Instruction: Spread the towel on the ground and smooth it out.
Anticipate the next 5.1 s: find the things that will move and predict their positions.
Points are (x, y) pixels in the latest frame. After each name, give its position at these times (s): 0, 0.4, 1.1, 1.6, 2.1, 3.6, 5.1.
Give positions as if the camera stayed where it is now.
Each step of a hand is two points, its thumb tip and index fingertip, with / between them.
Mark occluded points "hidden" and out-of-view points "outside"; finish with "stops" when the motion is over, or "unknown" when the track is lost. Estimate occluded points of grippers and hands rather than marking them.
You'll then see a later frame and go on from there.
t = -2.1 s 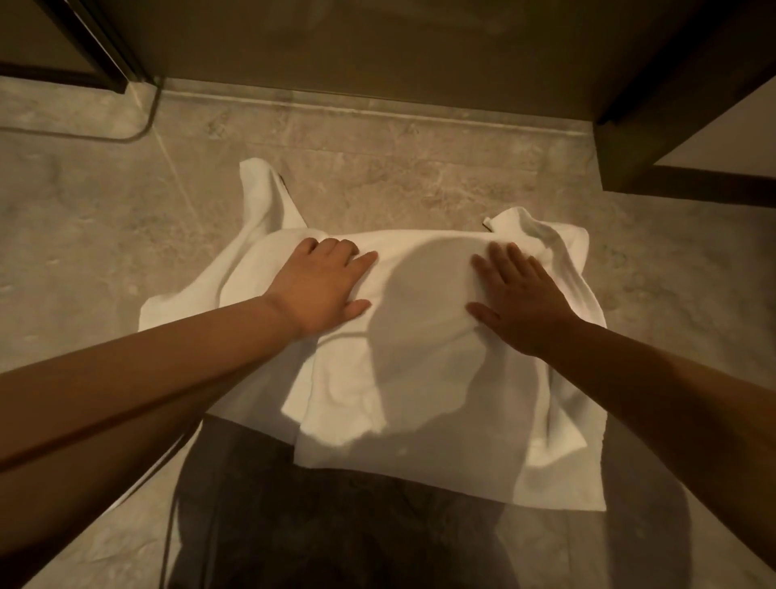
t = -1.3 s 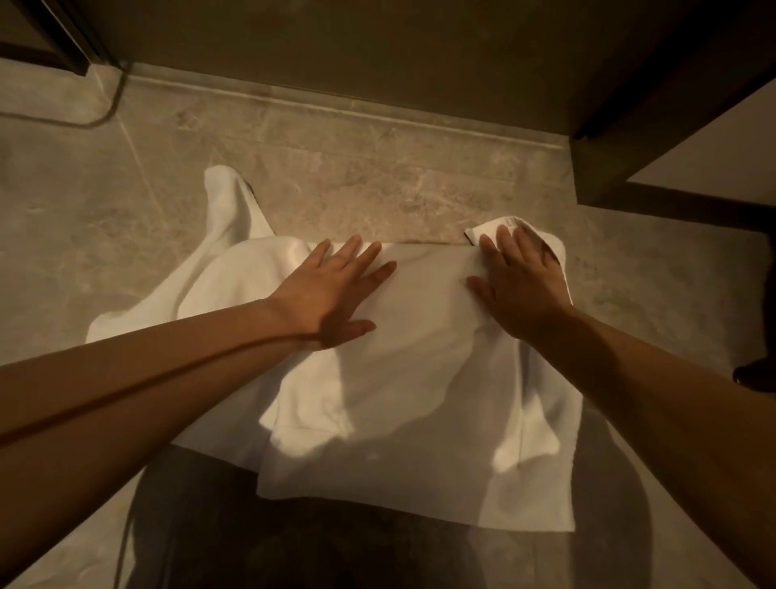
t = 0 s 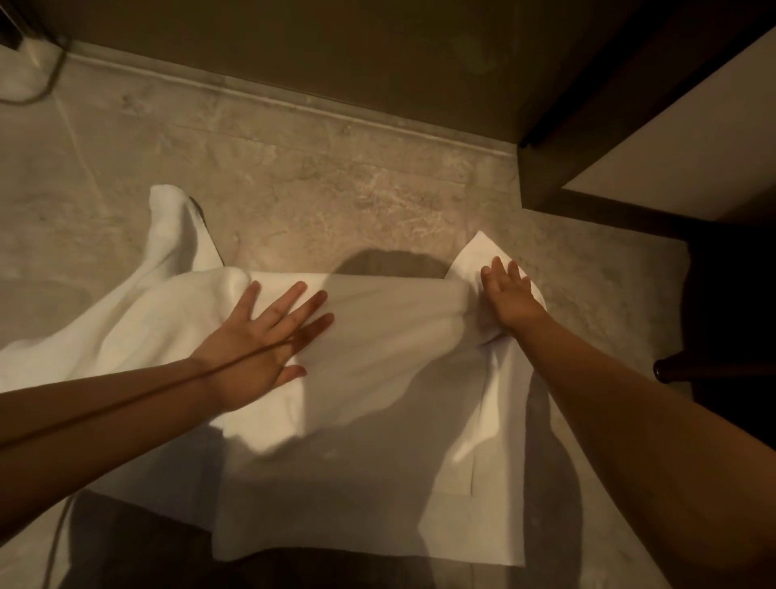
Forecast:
white towel: (321, 407) (308, 412) (292, 410) (296, 379) (302, 353) (290, 366) (281, 359)
left hand: (301, 369)/(322, 312) (274, 264)/(273, 235) (217, 275)/(232, 274) (198, 236)/(191, 232) (136, 182)/(136, 182) (248, 306)/(274, 258) (259, 318)/(259, 230)
right hand: (488, 285)/(486, 265) (461, 263)/(455, 252) (453, 294)/(445, 278) (478, 265)/(482, 263) (528, 240)/(533, 242) (379, 382)/(426, 296) (391, 272)/(413, 243)

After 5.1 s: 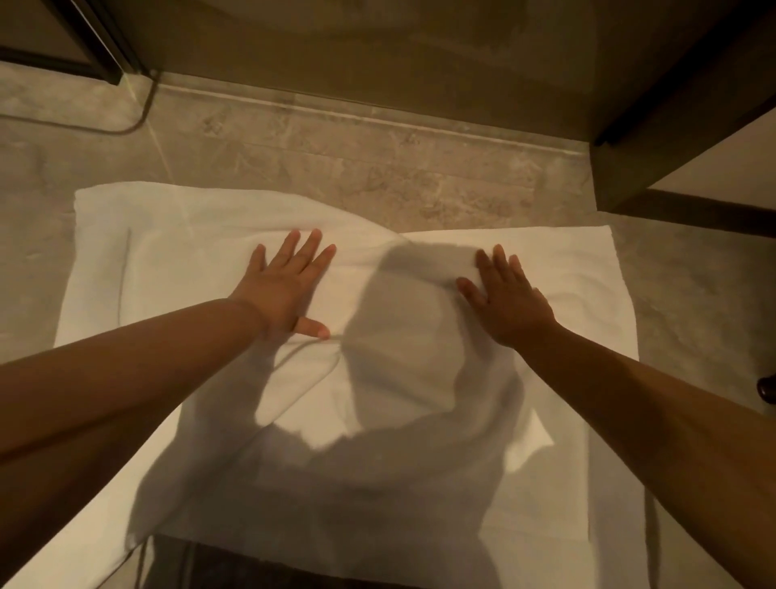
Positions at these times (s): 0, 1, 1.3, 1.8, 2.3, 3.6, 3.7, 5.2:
white towel: (352, 370) (359, 356) (361, 353) (358, 351) (348, 342) (362, 358) (361, 360) (372, 367)
left hand: (331, 330)/(330, 242) (324, 298)/(301, 229) (327, 294)/(305, 224) (234, 270)/(202, 215) (212, 268)/(193, 208) (283, 435)/(314, 370) (277, 455)/(315, 380) (253, 425)/(267, 365)
right hand: (461, 282)/(481, 251) (499, 312)/(550, 275) (504, 305)/(554, 270) (333, 320)/(345, 260) (321, 325)/(339, 255) (364, 453)/(351, 377) (371, 468)/(347, 394) (314, 388)/(333, 323)

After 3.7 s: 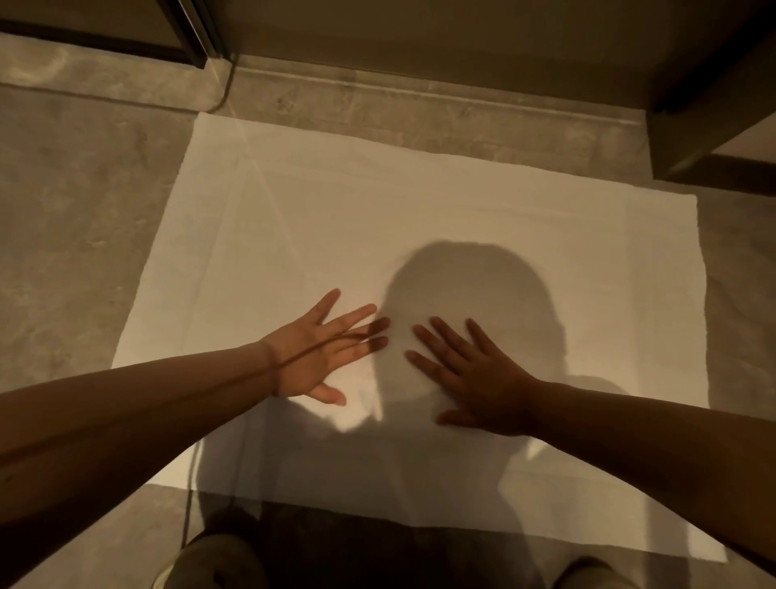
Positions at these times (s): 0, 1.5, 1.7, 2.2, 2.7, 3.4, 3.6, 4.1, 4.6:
white towel: (424, 316) (436, 321) (403, 319) (391, 323) (431, 315) (412, 297) (406, 296) (395, 295) (403, 291)
left hand: (351, 397)/(384, 332) (330, 370)/(339, 319) (222, 422)/(216, 360) (222, 400)/(213, 336) (387, 282)/(383, 225) (434, 244)/(427, 194) (436, 243)/(426, 195) (446, 255)/(434, 206) (443, 248)/(430, 197)
right hand: (434, 413)/(412, 346) (383, 339)/(399, 282) (293, 353)/(299, 296) (273, 359)/(275, 300) (442, 271)/(464, 222) (551, 215)/(594, 184) (559, 245)/(612, 222) (563, 260)/(602, 228) (560, 253)/(602, 222)

